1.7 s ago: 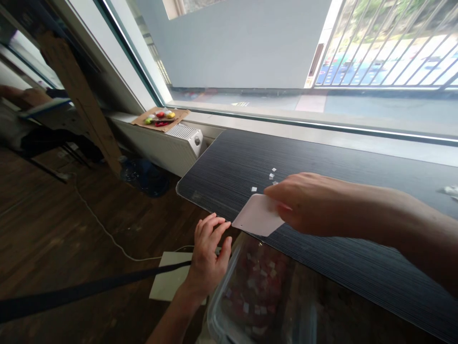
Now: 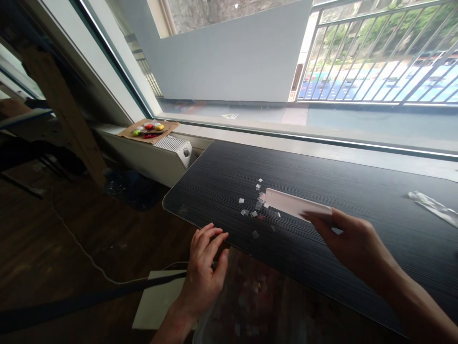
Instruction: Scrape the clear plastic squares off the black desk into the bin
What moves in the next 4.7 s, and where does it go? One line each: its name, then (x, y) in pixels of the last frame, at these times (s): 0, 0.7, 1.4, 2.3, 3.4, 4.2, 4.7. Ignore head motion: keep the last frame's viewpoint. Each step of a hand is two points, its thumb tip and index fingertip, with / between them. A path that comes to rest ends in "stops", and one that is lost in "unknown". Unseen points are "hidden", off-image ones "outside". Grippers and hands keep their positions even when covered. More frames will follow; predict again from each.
pale pink plastic scraper: (298, 206) (338, 232) (408, 270) (414, 298) (293, 224) (307, 244) (300, 255)
small white square: hidden (295, 233) (344, 280) (353, 307) hidden hidden hidden
left hand: (221, 248)/(229, 236) (221, 249)/(228, 238) (233, 250)/(240, 237) (236, 252)/(241, 239) (222, 249)/(230, 237) stops
right hand: (310, 218)/(300, 217) (352, 246)/(336, 241) (436, 289)/(422, 287) outside/(423, 309) (301, 235)/(291, 229) (317, 260)/(308, 255) (316, 269)/(306, 265)

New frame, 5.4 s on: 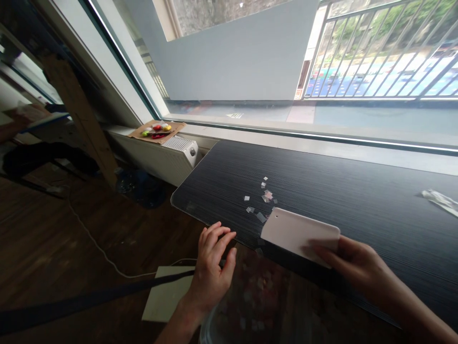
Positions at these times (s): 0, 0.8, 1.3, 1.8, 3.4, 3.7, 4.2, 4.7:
pale pink plastic scraper: (300, 235) (310, 241) (298, 192) (293, 206) (433, 274) outside outside outside
small white square: hidden hidden hidden hidden (356, 258) (385, 289) (377, 303) (386, 315)
left hand: (228, 246)/(237, 235) (229, 247)/(236, 236) (230, 247)/(239, 235) (228, 245)/(236, 233) (241, 243)/(250, 231) (253, 249)/(262, 236) (255, 251)/(265, 239) (255, 252)/(264, 240)
right hand: (316, 245)/(304, 241) (320, 259)/(310, 253) (313, 206)/(301, 204) (306, 215)/(296, 214) outside/(439, 287) outside outside outside

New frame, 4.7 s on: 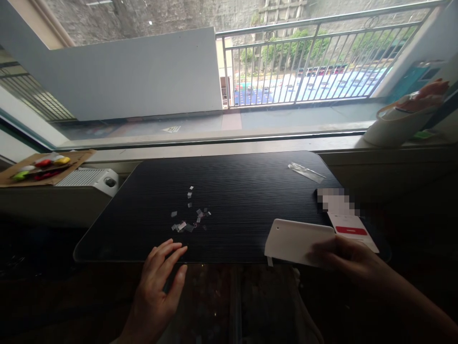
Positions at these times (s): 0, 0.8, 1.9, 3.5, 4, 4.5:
pale pink plastic scraper: (301, 243) (280, 205) hidden (221, 216) (233, 216) (240, 216)
left hand: (181, 266)/(187, 250) (178, 266)/(186, 250) (165, 270)/(172, 252) (161, 274)/(167, 257) stops
right hand: (313, 248)/(310, 250) (286, 214)/(284, 213) unknown

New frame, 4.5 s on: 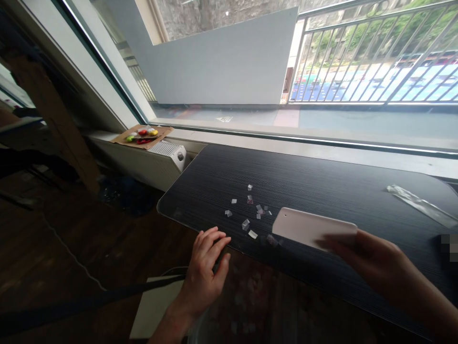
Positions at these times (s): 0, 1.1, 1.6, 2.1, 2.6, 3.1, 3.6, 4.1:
pale pink plastic scraper: (314, 229) (306, 259) (306, 261) (300, 253) (299, 258) (291, 239) (393, 247) (405, 284)
small white rectangular piece: (253, 234) (253, 234) (253, 234) (253, 234) (253, 234) (253, 234) (334, 253) (344, 281)
left hand: (223, 252)/(231, 241) (223, 254)/(232, 241) (223, 254)/(232, 241) (223, 254)/(232, 241) (224, 254)/(232, 241) (222, 254)/(230, 241) (228, 252)/(236, 241) (233, 252)/(241, 240)
right hand: (328, 244)/(322, 242) (318, 273)/(312, 270) (320, 274)/(315, 271) (312, 260)/(306, 255) (310, 270)/(304, 265) (307, 255)/(298, 251) (415, 273)/(405, 269) (427, 301)/(418, 298)

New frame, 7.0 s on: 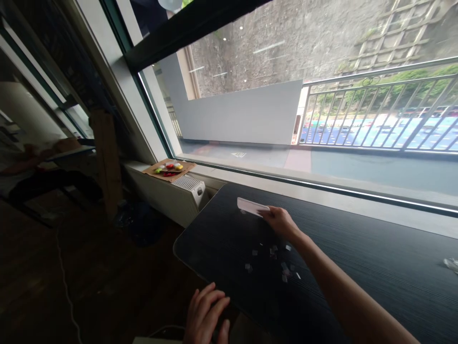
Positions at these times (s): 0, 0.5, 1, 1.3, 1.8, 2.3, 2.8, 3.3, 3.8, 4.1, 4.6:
pale pink plastic scraper: (253, 207) (288, 240) (319, 273) (344, 299) (317, 316) outside (334, 309) (344, 324) outside (341, 309) (317, 311)
clear plastic square: (243, 211) (237, 244) stops
left hand: (218, 315)/(226, 301) (230, 314)/(238, 296) (229, 312)/(237, 296) (233, 314)/(243, 298) (232, 318)/(243, 302) stops
right hand: (256, 215)/(257, 211) (297, 251)/(292, 251) unknown

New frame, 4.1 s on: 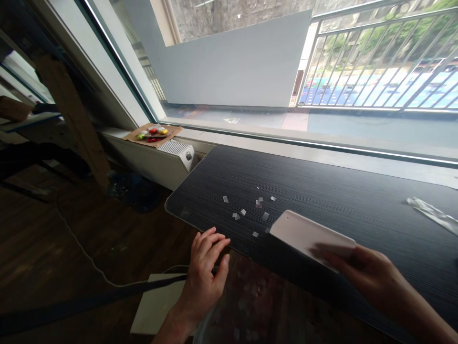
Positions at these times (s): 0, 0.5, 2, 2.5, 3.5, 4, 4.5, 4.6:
pale pink plastic scraper: (312, 238) (292, 241) (290, 194) (281, 181) (383, 261) outside outside outside
left hand: (222, 253)/(231, 242) (222, 252)/(231, 241) (218, 253)/(227, 241) (219, 252)/(227, 240) (239, 251)/(248, 240) (246, 255)/(255, 242) (254, 261)/(264, 248) (255, 261)/(265, 249)
right hand: (322, 250)/(313, 245) (300, 252)/(293, 247) (296, 202)/(294, 205) (288, 190)/(286, 193) unknown

